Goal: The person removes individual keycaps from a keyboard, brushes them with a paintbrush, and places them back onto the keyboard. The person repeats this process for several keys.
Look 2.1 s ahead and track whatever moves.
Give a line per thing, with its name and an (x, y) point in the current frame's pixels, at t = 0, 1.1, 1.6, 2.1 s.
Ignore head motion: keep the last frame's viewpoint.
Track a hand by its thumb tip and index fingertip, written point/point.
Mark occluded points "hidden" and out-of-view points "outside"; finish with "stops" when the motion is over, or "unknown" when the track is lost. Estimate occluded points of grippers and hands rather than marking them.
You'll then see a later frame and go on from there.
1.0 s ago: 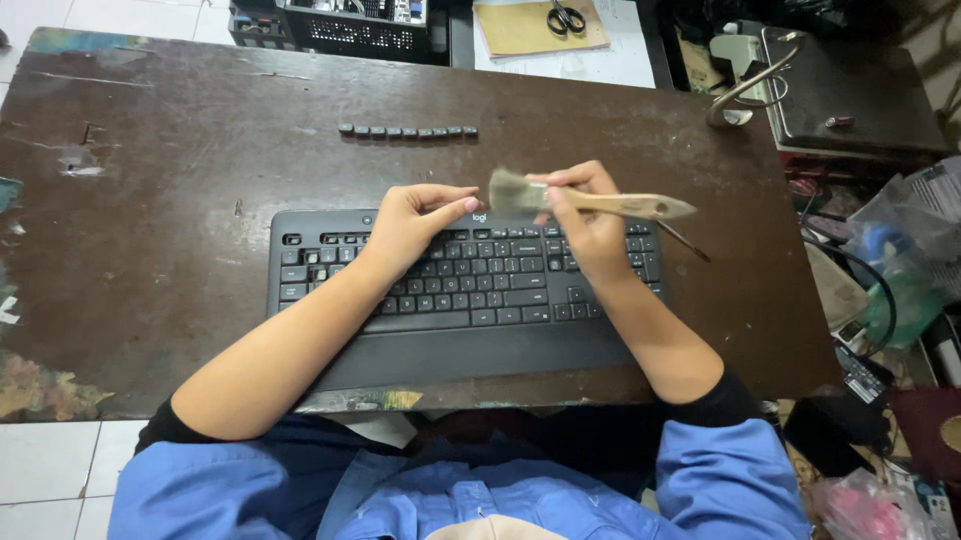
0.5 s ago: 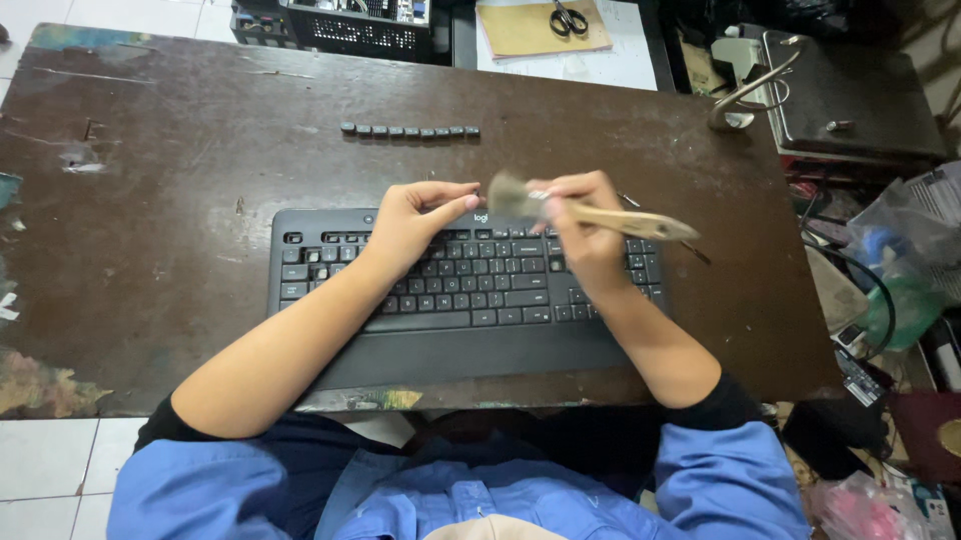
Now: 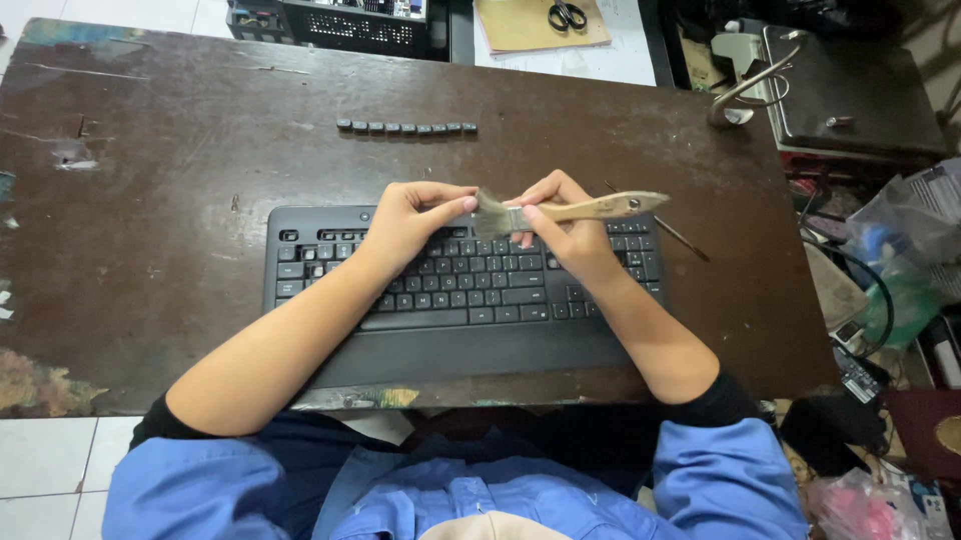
wooden-handled paintbrush: (568, 212) (586, 211) (588, 221) (573, 214)
right hand: (524, 209)/(524, 203) (552, 198)/(554, 195) (553, 201)/(556, 199) (528, 209)/(533, 208)

